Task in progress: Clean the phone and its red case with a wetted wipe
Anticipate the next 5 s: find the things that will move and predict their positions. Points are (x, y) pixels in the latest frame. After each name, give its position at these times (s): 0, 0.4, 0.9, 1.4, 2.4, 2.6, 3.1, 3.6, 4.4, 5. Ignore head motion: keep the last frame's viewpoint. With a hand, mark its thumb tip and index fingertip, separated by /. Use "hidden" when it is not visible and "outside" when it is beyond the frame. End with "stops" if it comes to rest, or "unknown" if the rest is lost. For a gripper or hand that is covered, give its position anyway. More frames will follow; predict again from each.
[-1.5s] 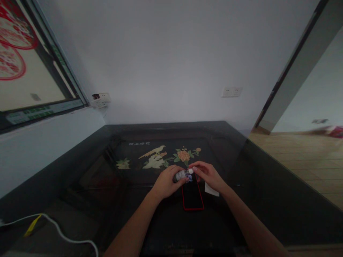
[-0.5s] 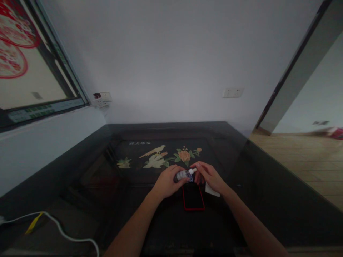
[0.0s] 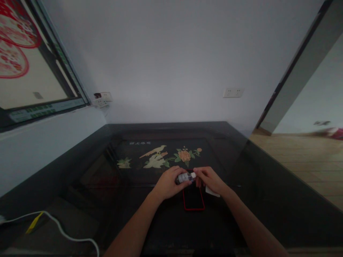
small white dropper bottle: (185, 177) (184, 176) (184, 175) (182, 172) (166, 164) stops
black smartphone: (193, 193) (193, 193) (193, 193) (193, 193) (193, 193) (193, 193) (193, 193) (195, 189) (188, 182) (189, 184)
red phone case: (193, 194) (193, 194) (193, 194) (193, 194) (193, 194) (193, 194) (193, 194) (195, 191) (189, 184) (189, 186)
white wipe: (212, 190) (212, 190) (212, 190) (212, 190) (212, 190) (212, 190) (212, 190) (212, 190) (207, 177) (201, 160)
left hand: (191, 183)/(188, 175) (189, 181)/(187, 175) (190, 181)/(187, 176) (187, 177)/(186, 171) (170, 166)/(167, 164) (170, 166)/(166, 164) (178, 165)/(172, 162) (200, 184)/(181, 171) (196, 177)/(185, 174) (194, 172)/(192, 171)
right hand: (193, 170)/(193, 179) (190, 175)/(191, 173) (190, 174)/(189, 172) (192, 171)/(190, 168) (197, 164)/(194, 167) (197, 165)/(194, 167) (204, 164)/(204, 167) (211, 172)/(215, 174) (207, 171)/(209, 173) (202, 161)/(203, 162)

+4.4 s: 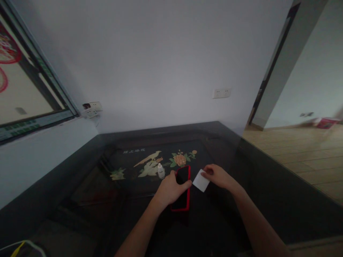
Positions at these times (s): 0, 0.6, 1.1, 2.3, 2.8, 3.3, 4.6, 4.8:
white wipe: (202, 181) (193, 164) (183, 199) (199, 224) (195, 165) (186, 170) (206, 181) (204, 181)
left hand: (191, 182)/(181, 179) (189, 177)/(187, 175) unknown
right hand: (203, 173)/(204, 175) (195, 165)/(197, 165) (187, 198)/(187, 195) (199, 213)/(198, 206) (199, 160)/(202, 161) (190, 170)/(193, 171) (204, 172)/(203, 171) (200, 167)/(200, 167)

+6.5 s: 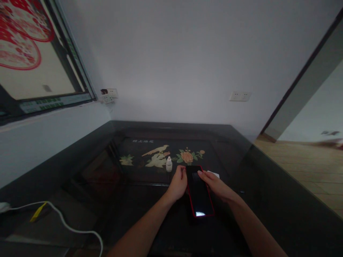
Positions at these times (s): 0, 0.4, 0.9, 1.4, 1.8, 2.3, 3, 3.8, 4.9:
black smartphone: (199, 191) (200, 188) (199, 190) (200, 184) (200, 180) (211, 172) (209, 176) (209, 176) (188, 176)
red phone case: (199, 193) (198, 191) (196, 196) (199, 196) (200, 194) (188, 198) (188, 194) (198, 197) (204, 195)
left hand: (187, 168)/(188, 170) (187, 168)/(191, 167) (189, 168)/(187, 170) (192, 168)/(191, 171) (192, 167)/(187, 170) (185, 169)/(189, 169) (187, 172)/(184, 168) (194, 175)/(196, 169) (195, 186)/(184, 163)
right hand: (197, 172)/(193, 177) (194, 171)/(194, 175) (191, 175)/(187, 183) (194, 174)/(194, 185) (196, 171)/(196, 181) (214, 159)/(209, 162) (206, 160)/(201, 166) (210, 160)/(198, 160) (194, 171)/(191, 176)

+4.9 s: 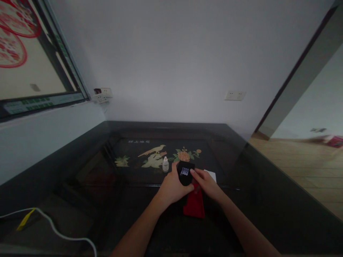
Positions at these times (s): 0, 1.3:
black smartphone: (185, 176) (177, 180)
left hand: (192, 186)/(181, 163) (185, 185)/(172, 174)
right hand: (191, 171)/(188, 176) (204, 173)/(201, 172)

